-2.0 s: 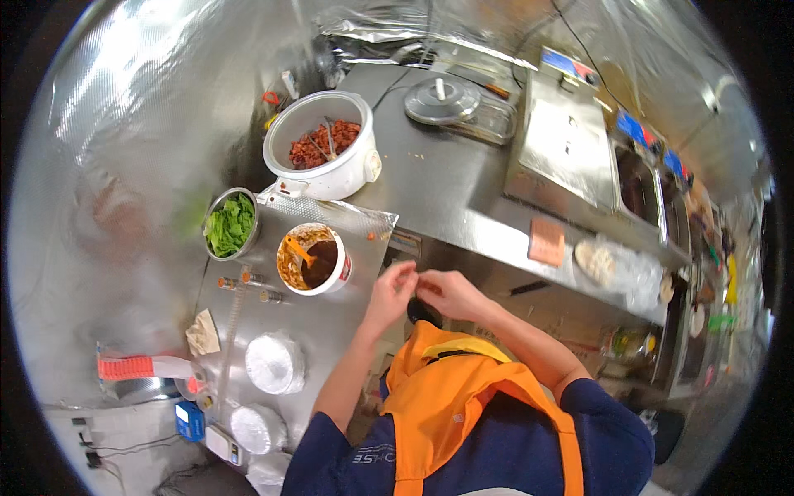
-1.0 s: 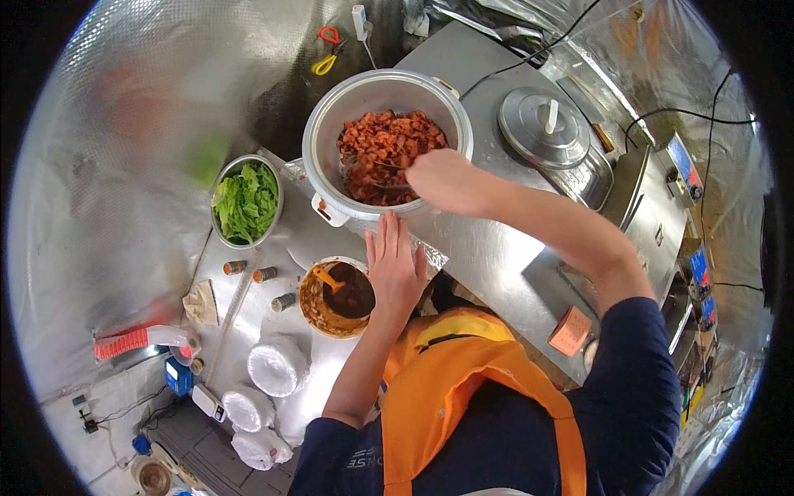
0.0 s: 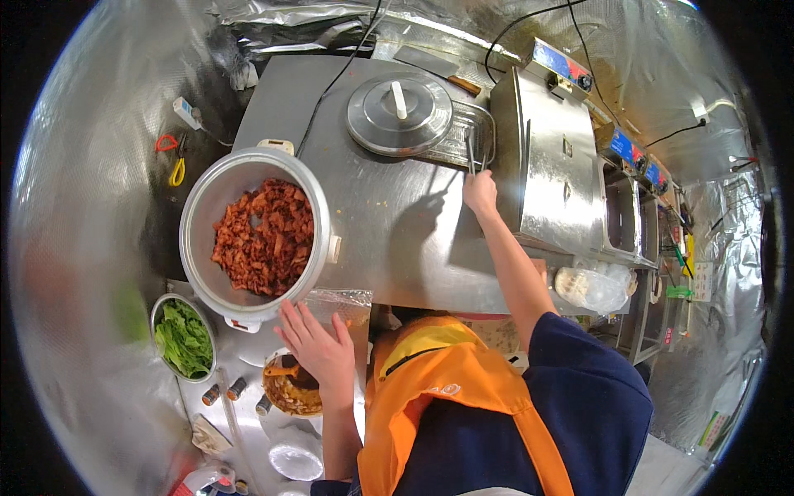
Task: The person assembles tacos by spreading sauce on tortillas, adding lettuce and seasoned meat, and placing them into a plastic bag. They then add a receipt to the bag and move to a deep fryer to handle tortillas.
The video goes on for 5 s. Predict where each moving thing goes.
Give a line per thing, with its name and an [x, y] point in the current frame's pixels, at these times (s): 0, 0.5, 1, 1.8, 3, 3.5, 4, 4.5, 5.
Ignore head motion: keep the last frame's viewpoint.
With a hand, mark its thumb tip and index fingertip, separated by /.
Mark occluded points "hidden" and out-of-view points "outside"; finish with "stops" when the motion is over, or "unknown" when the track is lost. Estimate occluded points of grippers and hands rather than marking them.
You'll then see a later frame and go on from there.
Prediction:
metal tongs: [478, 153] [448, 155] [448, 155] [448, 155] [448, 155] [448, 155] hidden hidden hidden
round metal rice cooker lid: [398, 113] [391, 110] [244, 229] stops
rectangular steel fryer lid: [558, 167] [558, 167] [558, 167] [558, 167] [439, 286] [371, 250] [465, 259] [457, 264] [457, 264]
small crumpled plastic bag: hidden hidden hidden hidden [540, 250] [540, 250] [540, 250] [524, 256] [534, 253]
left hand: [332, 316]/[299, 302] [329, 315]/[294, 305] [354, 336]/[318, 323] [450, 332]/[448, 312] [440, 303]/[430, 295] [369, 255]/[362, 253] [497, 254]/[496, 245] [597, 301]/[606, 277] [569, 299]/[575, 276]
right hand: [470, 174]/[484, 176] [382, 96]/[392, 87] [232, 212]/[227, 183] [518, 300]/[523, 284] [615, 284]/[615, 278] [606, 287]/[606, 279] [619, 297]/[617, 293] [597, 277]/[595, 273] [604, 266]/[602, 263]

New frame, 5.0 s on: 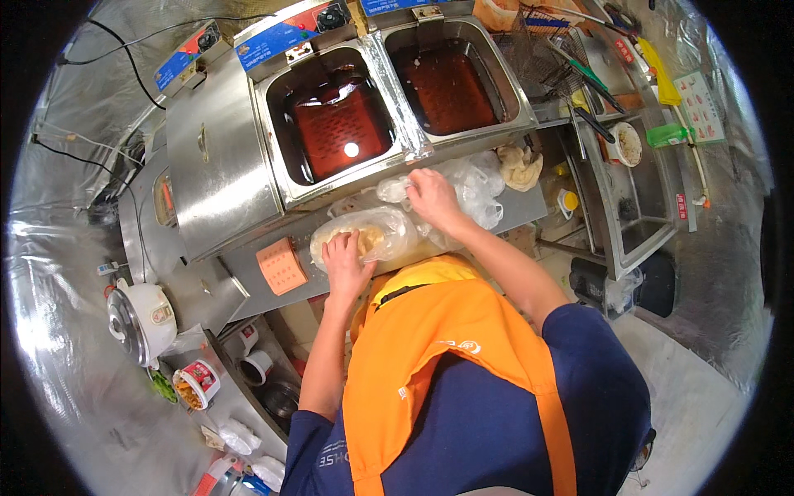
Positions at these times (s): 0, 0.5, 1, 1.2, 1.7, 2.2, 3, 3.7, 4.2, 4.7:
small crumpled plastic bag: [395, 188] [412, 176] [402, 188] [396, 178] [375, 45] [380, 55] [395, 97] [408, 119] [408, 113] [385, 36]
left hand: [370, 260]/[356, 230] [405, 215]/[389, 179] [393, 211]/[384, 187] [386, 216]/[362, 179] [355, 263]/[327, 239] [351, 265]/[321, 241] [358, 264]/[334, 240] [354, 269]/[330, 246] [355, 272]/[333, 248] [363, 272]/[341, 248]
right hand: [412, 186]/[412, 183] [433, 181]/[426, 177] [410, 211]/[400, 183] [402, 170]/[392, 152] [367, 41]/[373, 39] [376, 58]/[377, 51] [399, 109]/[395, 100] [414, 135]/[413, 127] [414, 130]/[413, 118] [383, 59]/[389, 50]

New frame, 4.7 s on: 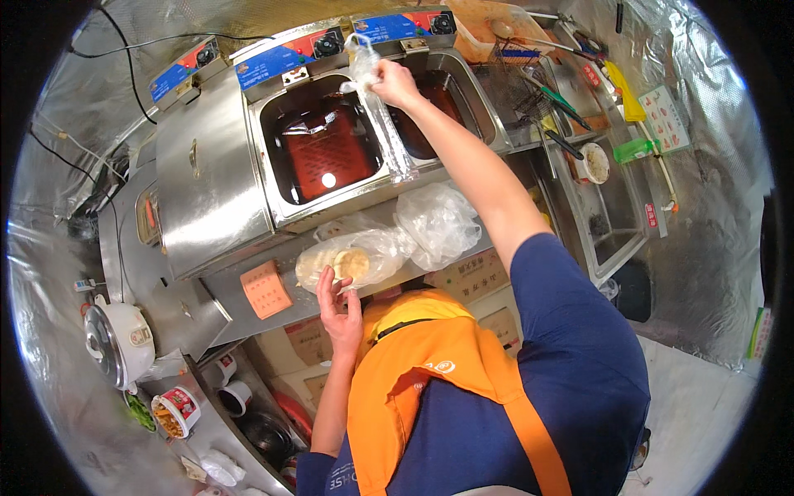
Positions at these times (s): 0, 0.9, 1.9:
small crumpled plastic bag: [363, 69] [386, 160] [605, 286]
left hand: [350, 293]/[329, 269] [355, 288]/[342, 262] [508, 298]/[508, 290]
right hand: [367, 89]/[372, 81] [399, 171]/[400, 160] [593, 302]/[596, 301]

